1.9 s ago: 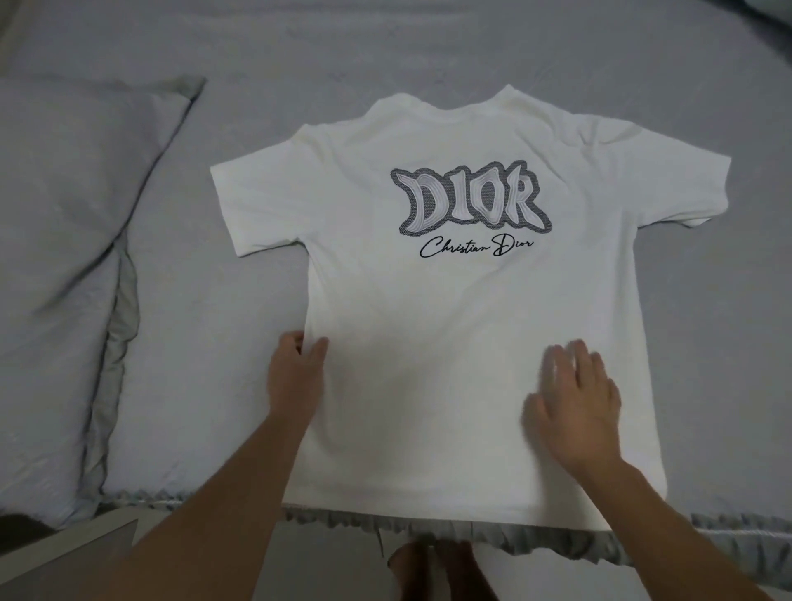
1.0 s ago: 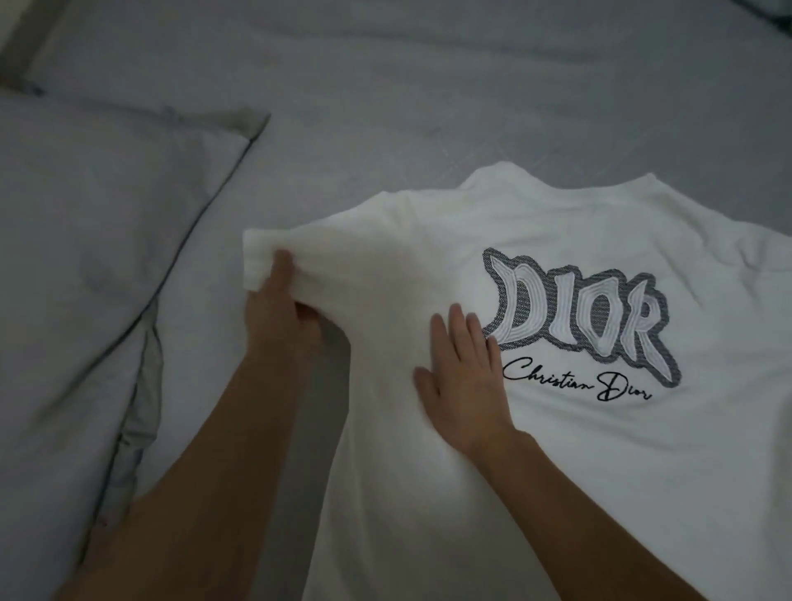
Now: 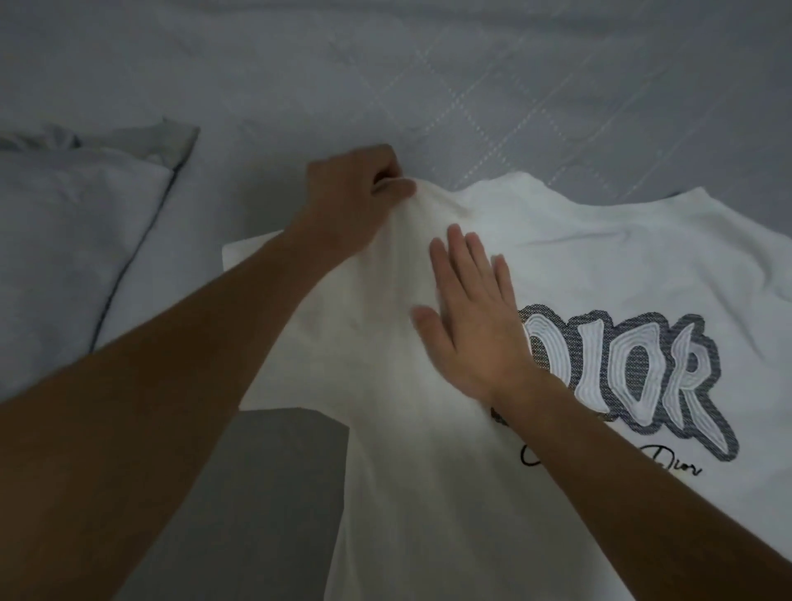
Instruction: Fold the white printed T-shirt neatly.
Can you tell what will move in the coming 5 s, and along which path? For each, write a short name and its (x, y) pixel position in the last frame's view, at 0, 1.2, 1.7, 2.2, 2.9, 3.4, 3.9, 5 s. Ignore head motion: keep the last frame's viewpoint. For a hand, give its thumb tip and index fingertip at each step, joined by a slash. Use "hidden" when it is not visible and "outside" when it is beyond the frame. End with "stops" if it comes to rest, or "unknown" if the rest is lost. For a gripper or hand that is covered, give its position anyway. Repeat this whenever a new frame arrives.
left hand: (409, 181)/(393, 189) (663, 309)/(644, 255) (757, 307)/(758, 253) (679, 447)/(673, 389) (456, 582)/(428, 520) (423, 576)/(437, 498) (337, 512)/(322, 458) outside
right hand: (420, 303)/(438, 244) (758, 354)/(768, 297) outside (731, 543)/(752, 473) outside/(665, 549) outside/(361, 589) outside/(548, 554) outside

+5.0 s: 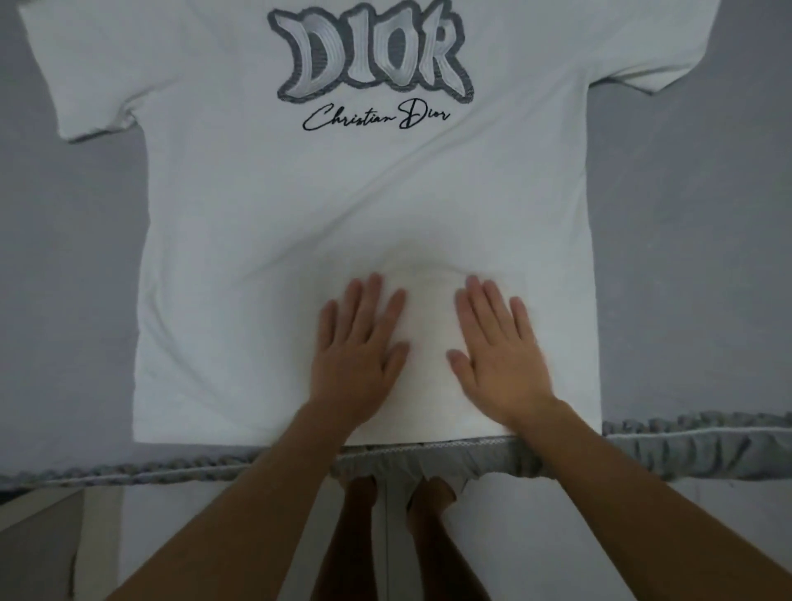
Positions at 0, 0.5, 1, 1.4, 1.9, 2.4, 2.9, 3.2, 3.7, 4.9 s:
white printed T-shirt: (371, 192) (371, 192) (371, 192) (364, 191) (330, 203) (338, 206) (333, 200) (336, 172) (354, 146) (329, 163)
left hand: (398, 342)/(392, 296) (296, 355)/(262, 311) (444, 199)/(443, 146) (622, 276)/(566, 263) (468, 283)/(469, 287) (493, 379)/(470, 363) (411, 175)/(415, 186) (372, 6)/(378, 38) outside (478, 246)/(474, 192)
right hand: (454, 348)/(468, 293) (563, 302)/(607, 261) (631, 123)/(613, 125) (646, 14)/(642, 30) outside outside (493, 31)/outside (497, 33)/(490, 12) outside (442, 90)/(455, 27)

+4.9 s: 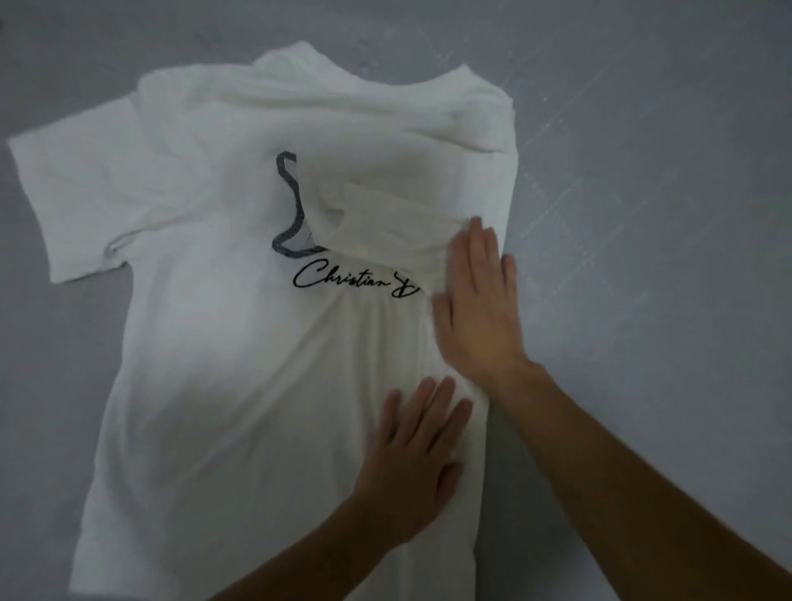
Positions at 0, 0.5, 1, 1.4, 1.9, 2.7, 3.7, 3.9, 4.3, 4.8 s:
white printed T-shirt: (309, 335) (309, 335) (309, 335) (309, 335) (299, 342) (306, 349) (299, 386) (299, 386) (321, 377) (322, 393)
left hand: (453, 461)/(458, 402) outside (167, 564)/(158, 525) (63, 335)/(77, 343) (113, 135)/(109, 77) (139, 439)/(120, 431) (148, 576)/(141, 600) (159, 495)/(152, 472) (174, 543)/(141, 537) (144, 600)/outside
right hand: (442, 298)/(465, 239) (415, 586)/(432, 522) outside/(348, 564) (147, 460)/(167, 414) (175, 346)/(192, 323) (257, 232)/(253, 234) (185, 541)/(183, 558) (198, 543)/(202, 557) (353, 543)/(354, 513) outside/(452, 600)

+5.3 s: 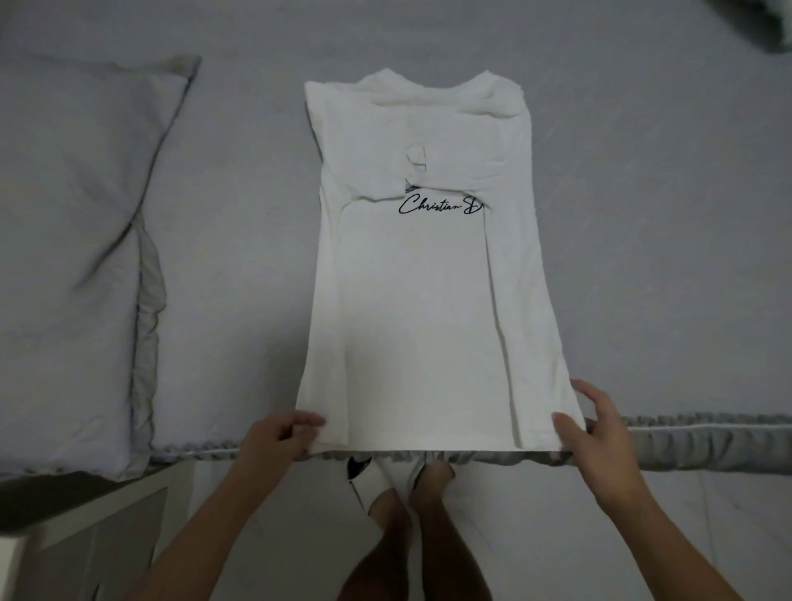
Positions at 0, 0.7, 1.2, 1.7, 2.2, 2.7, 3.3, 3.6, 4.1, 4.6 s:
white printed T-shirt: (433, 266) (433, 218) (429, 220) (426, 224) (426, 223) (431, 201) (429, 286) (426, 280) (434, 297) (433, 304)
left hand: (308, 435)/(322, 425) (301, 284)/(303, 280) (320, 223)/(321, 224) (324, 184)/(310, 180) (337, 117)/(330, 115) (290, 154)/(297, 137) (338, 265)/(318, 268) (342, 315)/(339, 315) (355, 341)/(339, 336) (380, 358)/(384, 356)
right hand: (556, 416)/(572, 388) (577, 239)/(548, 249) (549, 229)/(549, 235) (526, 183)/(525, 188) (500, 121)/(506, 120) (544, 152)/(544, 116) (524, 282)/(537, 287) (522, 222)/(525, 217) (483, 321)/(490, 331) (475, 357)/(469, 354)

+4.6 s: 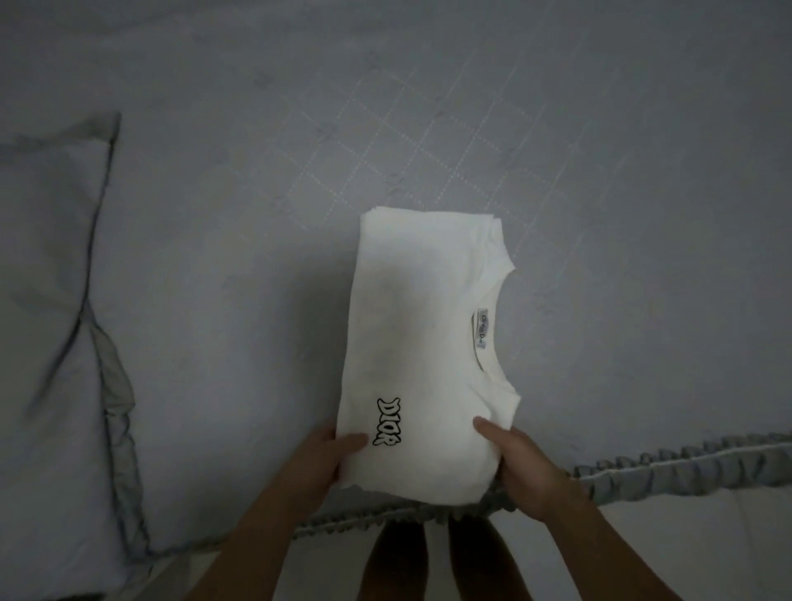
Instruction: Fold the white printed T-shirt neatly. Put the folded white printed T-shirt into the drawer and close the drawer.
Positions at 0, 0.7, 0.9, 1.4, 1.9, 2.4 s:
white printed T-shirt: (421, 353) (432, 349) (432, 331) (430, 327) (438, 364) outside
left hand: (369, 440)/(374, 428) (366, 357)/(380, 388) (364, 261)/(377, 299) (382, 266)/(379, 275) (405, 329)/(394, 318) outside
right hand: (472, 423)/(465, 414) (533, 375)/(526, 388) (512, 288)/(506, 307) (503, 305)/(507, 297) (491, 338)/(494, 327) unknown

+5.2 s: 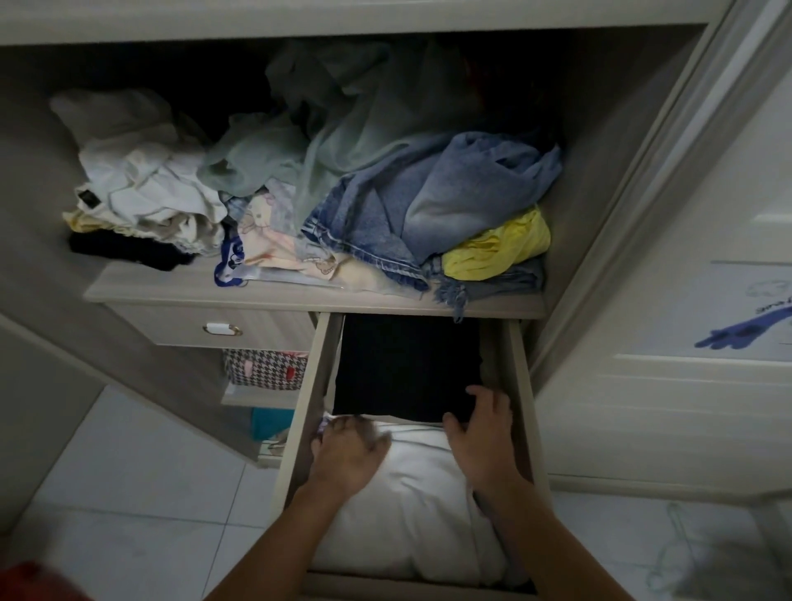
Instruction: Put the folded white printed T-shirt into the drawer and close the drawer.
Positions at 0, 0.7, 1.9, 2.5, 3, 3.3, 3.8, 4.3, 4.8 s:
white printed T-shirt: (408, 502) (396, 500) (394, 468) (396, 492) stops
light wooden drawer: (408, 459) (408, 459) (408, 459) (408, 459) (408, 459) (408, 459) (408, 459) (411, 483) (415, 390)
folded black garment: (408, 368) (438, 364) (432, 368) stops
left hand: (389, 431)/(367, 420) (379, 360)/(370, 369) (388, 522)/(400, 498) (383, 490)/(391, 477) (409, 379)/(402, 346) (411, 383)/(404, 355) (360, 549)/(353, 520) outside/(375, 587) (353, 488)/(368, 440)
right hand: (448, 415)/(465, 389) (465, 411)/(486, 398) (421, 516)/(415, 499) (416, 495)/(406, 507) (450, 409)/(459, 361) (451, 418)/(458, 371) (454, 565)/(457, 528) outside (470, 497)/(473, 479)

